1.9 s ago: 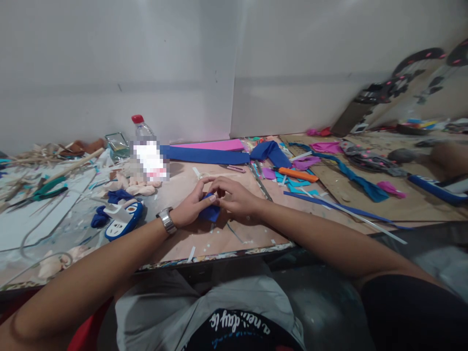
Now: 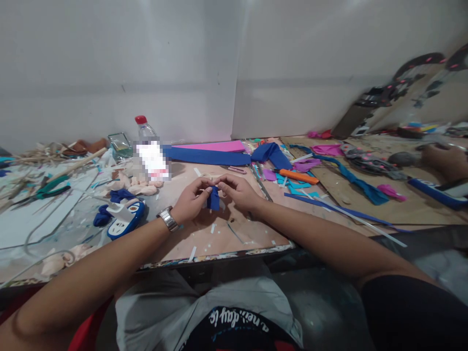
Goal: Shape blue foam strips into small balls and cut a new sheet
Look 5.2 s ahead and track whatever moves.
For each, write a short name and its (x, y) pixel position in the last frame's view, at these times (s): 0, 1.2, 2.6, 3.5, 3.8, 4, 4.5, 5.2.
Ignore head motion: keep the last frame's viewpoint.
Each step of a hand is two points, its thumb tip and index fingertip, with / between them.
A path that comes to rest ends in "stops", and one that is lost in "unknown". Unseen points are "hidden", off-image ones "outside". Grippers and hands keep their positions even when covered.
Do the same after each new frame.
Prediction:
left hand: (213, 188)/(214, 187) (213, 188)/(213, 187) (214, 192)/(213, 176) (223, 203)/(223, 181) (221, 202)/(223, 187) (222, 202)/(223, 195) (222, 199)/(218, 205) (220, 198)/(216, 209)
right hand: (217, 184)/(215, 186) (216, 190)/(217, 191) (212, 194)/(212, 184) (213, 194)/(210, 189) (213, 194)/(211, 184) (213, 193)/(212, 182) (211, 198)/(211, 182) (213, 199)/(214, 195)

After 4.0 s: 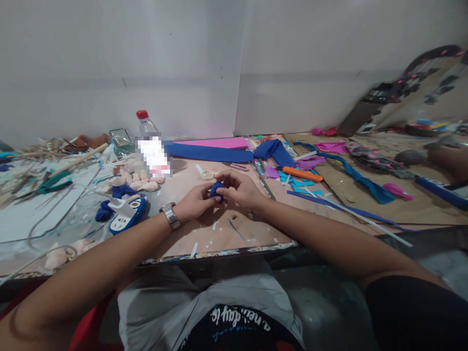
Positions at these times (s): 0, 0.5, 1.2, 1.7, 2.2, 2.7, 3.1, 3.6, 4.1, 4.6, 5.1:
small blue foam piece: (217, 190) (216, 187) (218, 189) (219, 189) (208, 178) (208, 179) (208, 178) stops
left hand: (225, 199)/(225, 192) (225, 196)/(220, 203) (223, 195)/(219, 206) (222, 197)/(221, 207) (209, 175)/(213, 192) (209, 175)/(212, 189) (210, 174)/(210, 192) (208, 177)/(211, 191) (209, 180)/(213, 194) (210, 181)/(213, 194) (212, 184)/(211, 192)
right hand: (216, 190)/(214, 178) (214, 195)/(213, 179) (215, 196)/(216, 192) (214, 195)/(217, 194) (209, 180)/(213, 172) (219, 185)/(210, 183) (215, 185)/(209, 184) (209, 184)/(206, 184) (209, 184)/(209, 185) (209, 182)/(214, 183) (207, 181)/(214, 179)

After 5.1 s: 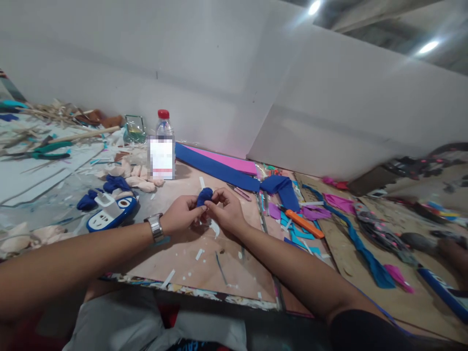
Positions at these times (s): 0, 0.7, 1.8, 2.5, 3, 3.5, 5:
small blue foam piece: (205, 196) (210, 200) (208, 206) (208, 212) stops
right hand: (206, 201)/(213, 201) (207, 207)/(209, 191) (204, 209)/(207, 208) (208, 202)/(209, 201) (208, 205)/(207, 204) (208, 205)/(204, 201) (207, 206)/(209, 205)

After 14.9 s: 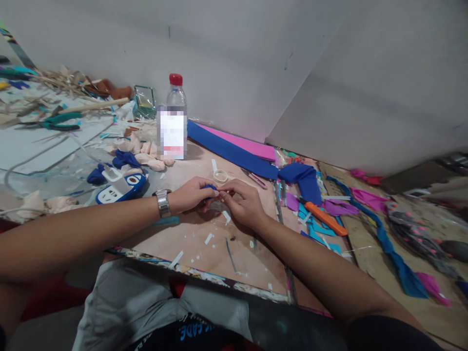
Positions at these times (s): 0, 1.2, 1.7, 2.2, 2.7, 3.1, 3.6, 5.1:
small blue foam piece: (209, 188) (214, 187) (216, 186) (215, 185) (223, 186) (227, 261) (227, 261) (225, 178)
left hand: (220, 195)/(218, 199) (225, 193)/(223, 185) (225, 193)/(224, 183) (224, 194)/(222, 179) (225, 194)/(223, 183) (223, 186)/(219, 187) (228, 215)/(230, 217) (221, 175)/(217, 180)
right hand: (221, 192)/(217, 192) (224, 190)/(225, 188) (224, 189)/(224, 183) (222, 190)/(221, 187) (219, 194)/(221, 193) (222, 191)/(225, 183) (224, 187)/(227, 180) (234, 179)/(227, 174)

